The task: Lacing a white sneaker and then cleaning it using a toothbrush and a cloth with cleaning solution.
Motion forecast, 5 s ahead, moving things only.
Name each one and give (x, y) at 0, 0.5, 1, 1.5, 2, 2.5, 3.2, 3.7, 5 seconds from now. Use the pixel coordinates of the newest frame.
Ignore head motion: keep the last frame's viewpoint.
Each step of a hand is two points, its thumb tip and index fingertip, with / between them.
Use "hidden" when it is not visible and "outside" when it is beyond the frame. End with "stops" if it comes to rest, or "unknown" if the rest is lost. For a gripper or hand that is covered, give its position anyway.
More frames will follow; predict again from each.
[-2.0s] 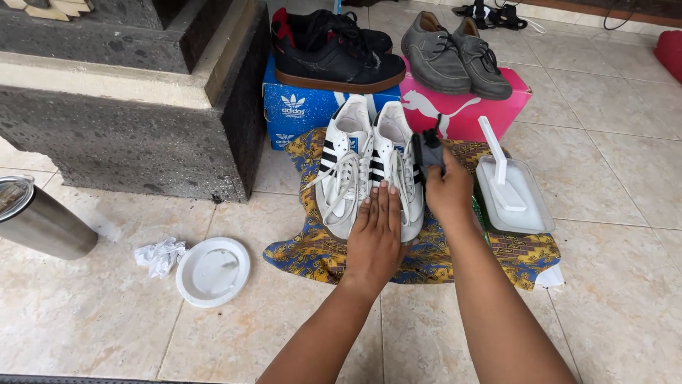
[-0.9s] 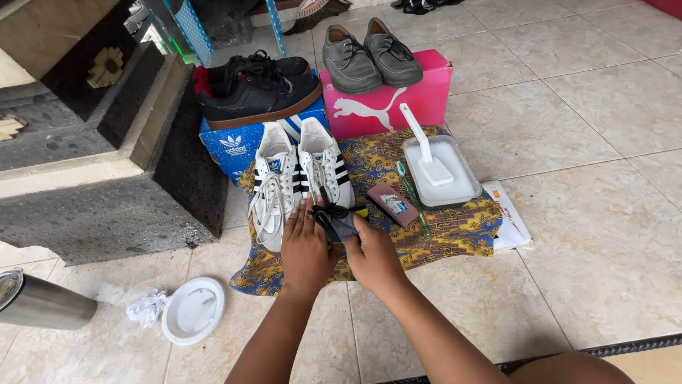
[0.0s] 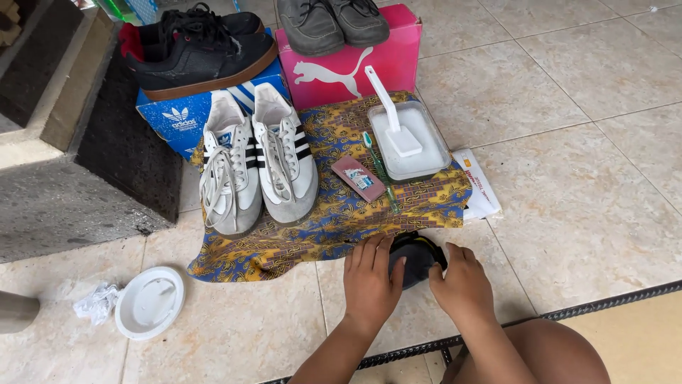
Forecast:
white sneaker with black stripes: (283, 157) (283, 157) (283, 157) (293, 165) (304, 187) (335, 246) (326, 304) (381, 320) (338, 279)
pink rectangular shoe brush: (358, 179) (356, 168) (353, 158) stops
green toothbrush: (379, 170) (374, 168) (367, 152) stops
left hand: (401, 257)/(392, 237) (367, 186)/(357, 166) (360, 179)/(348, 153) (305, 139)/(276, 128) (287, 185)/(295, 173) (293, 273)/(301, 263) (298, 299)/(309, 275) (326, 324)/(326, 302) (239, 314)/(255, 274)
right hand: (438, 266)/(449, 244) (388, 209)/(393, 201) (387, 182)/(390, 190) (355, 243)/(355, 238) (357, 227)/(352, 205) (344, 283)/(365, 210) (368, 241)/(347, 241) unknown

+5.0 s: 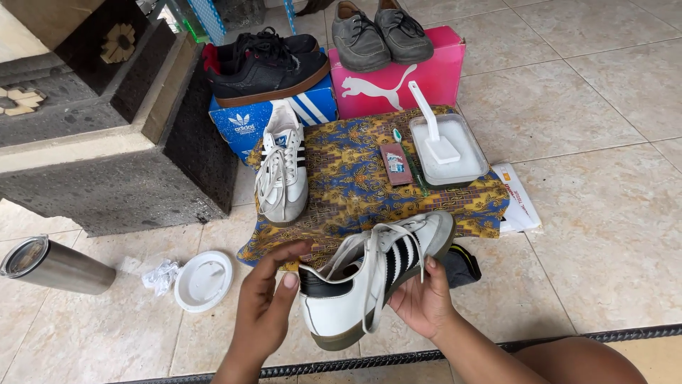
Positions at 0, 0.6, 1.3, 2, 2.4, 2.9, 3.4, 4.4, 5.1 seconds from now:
white sneaker with black stripes: (373, 272) (415, 290) (364, 300) (365, 290) (351, 199) (331, 158) stops
white sneaker with black stripes: (281, 165) (281, 165) (281, 165) (281, 165) (281, 165) (281, 165) (276, 167) (253, 278) (321, 259)
left hand: (295, 273)/(308, 247) (394, 349)/(377, 287) (262, 289)/(285, 268) (322, 322)/(328, 270) (343, 207)/(313, 190) (276, 232)/(282, 243) (275, 208)/(277, 221) (186, 342)/(204, 348) (227, 280)/(235, 256)
right hand: (425, 261)/(397, 247) (430, 278)/(398, 261) (368, 330)/(368, 281) (397, 305)/(403, 281) (368, 273)/(381, 207) (326, 202)/(357, 168) (320, 206)/(323, 181) (285, 246)/(276, 213) (370, 275)/(386, 222)

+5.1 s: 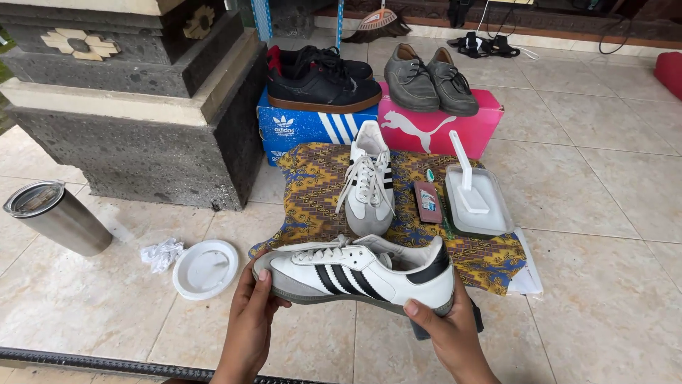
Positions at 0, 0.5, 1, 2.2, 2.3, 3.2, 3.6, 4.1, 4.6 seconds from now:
white sneaker with black stripes: (357, 273) (378, 277) (377, 279) (361, 285) (365, 285) (347, 292) (344, 297) (374, 274) (366, 308)
grey and yellow cloth: (472, 317) (472, 317) (472, 317) (472, 317) (472, 317) (449, 303) (444, 258) (349, 316) (312, 375)
left hand: (265, 271)/(272, 250) (301, 300)/(274, 255) (300, 303)/(286, 266) (285, 298)/(284, 269) (308, 303)/(290, 271) (293, 325)/(304, 318) (288, 317)/(300, 309) (313, 334)/(319, 326) (320, 339)/(299, 312)
right hand: (409, 300)/(426, 252) (438, 302)/(453, 260) (450, 291)/(447, 259) (408, 307)/(435, 253) (401, 309)/(430, 259) (405, 317)/(436, 288) (452, 279)/(443, 263) (352, 360)/(337, 333) outside

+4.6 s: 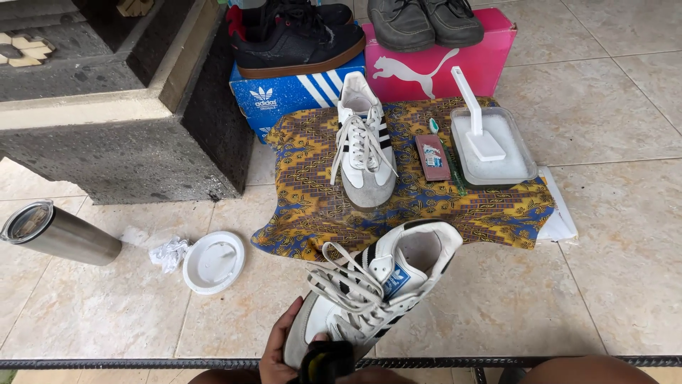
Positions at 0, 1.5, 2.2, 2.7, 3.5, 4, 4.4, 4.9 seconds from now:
white sneaker with black stripes: (365, 145) (365, 145) (365, 145) (365, 145) (373, 140) (422, 184) (437, 296) (461, 289)
white sneaker with black stripes: (370, 293) (345, 309) (309, 252) (301, 159) (319, 157) stops
grey and yellow cloth: (327, 362) (514, 236) (307, 357) (395, 254) (398, 265) (482, 217) (467, 262) (391, 330)
left hand: (324, 332)/(301, 304) (283, 320)/(279, 299) (277, 306)/(305, 319) (278, 205)/(267, 218) (379, 206)/(377, 172) (414, 233)/(387, 215) (436, 336)/(403, 312) (421, 355)/(408, 348)
right hand: (390, 369)/(363, 367) (544, 259)/(519, 229) outside (386, 284)/(382, 249) (406, 276)/(402, 271) (507, 244)/(490, 216) (489, 323)/(467, 266) (379, 382)/(356, 383)

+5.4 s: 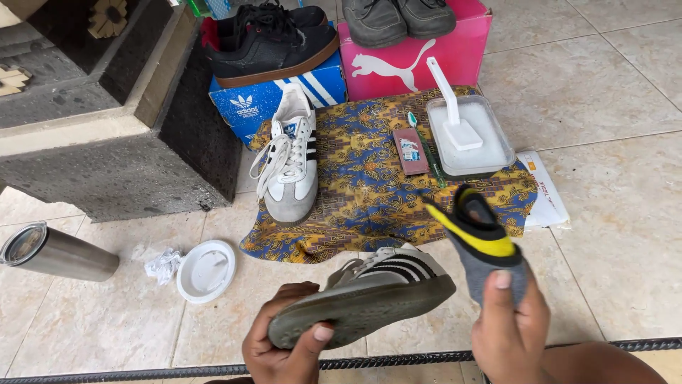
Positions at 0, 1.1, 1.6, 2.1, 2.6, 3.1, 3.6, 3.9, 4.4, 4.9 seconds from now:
white sneaker with black stripes: (368, 295) (345, 267) (371, 264) (420, 261) (369, 260) (358, 261) (357, 310) (343, 283) (335, 189) (358, 148)
grey and yellow cloth: (483, 243) (499, 245) (421, 252) (319, 357) (559, 261) (362, 330) (485, 228) (371, 308) (467, 235) (435, 283)
left hand: (327, 326)/(308, 301) (246, 285)/(262, 269) (329, 308)/(334, 281) (312, 297)/(332, 346) (298, 301)/(308, 296) (291, 311)/(285, 286) (290, 373)/(292, 361) (356, 373)/(352, 363) (344, 271)/(331, 263) (376, 210)/(391, 203)
right hand: (506, 275)/(488, 238) (524, 272)/(511, 233) (388, 315)/(380, 273) outside (625, 306)/(627, 247) outside/(335, 348) (494, 233)/(493, 224) (381, 359)/(351, 325) (504, 226)/(487, 215) (435, 249)/(425, 243)

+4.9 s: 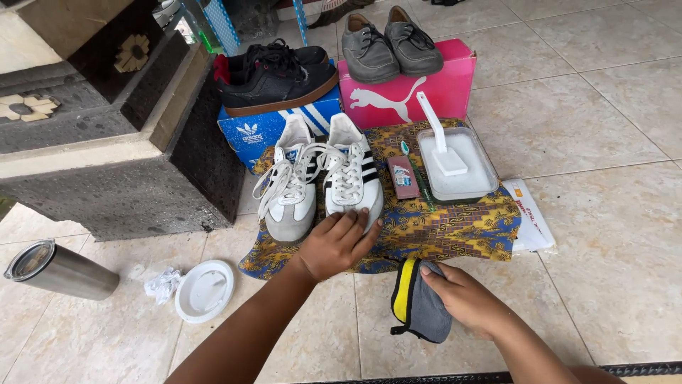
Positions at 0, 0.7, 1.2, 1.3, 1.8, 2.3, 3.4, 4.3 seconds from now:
white sneaker with black stripes: (351, 173) (334, 161) (333, 169) stops
grey and yellow cloth: (422, 300) (406, 295) (451, 300) (486, 306) (530, 287) (524, 274) (514, 280) (514, 280)
white tissue sheet: hidden hidden hidden hidden hidden hidden (541, 198) (428, 309)
left hand: (367, 230)/(380, 223) (345, 214)/(358, 193) (446, 303)/(441, 283) (473, 301)/(469, 291) (523, 271)/(518, 273) (526, 295)/(514, 276) (459, 328)/(453, 308) (300, 347)/(299, 331)
right hand: (422, 268)/(414, 263) (407, 258)/(400, 263) (444, 265)/(435, 266) (490, 267)/(478, 267) (540, 286)/(552, 287) (522, 227)/(545, 232) (571, 189)/(570, 186) (399, 303)/(429, 276)

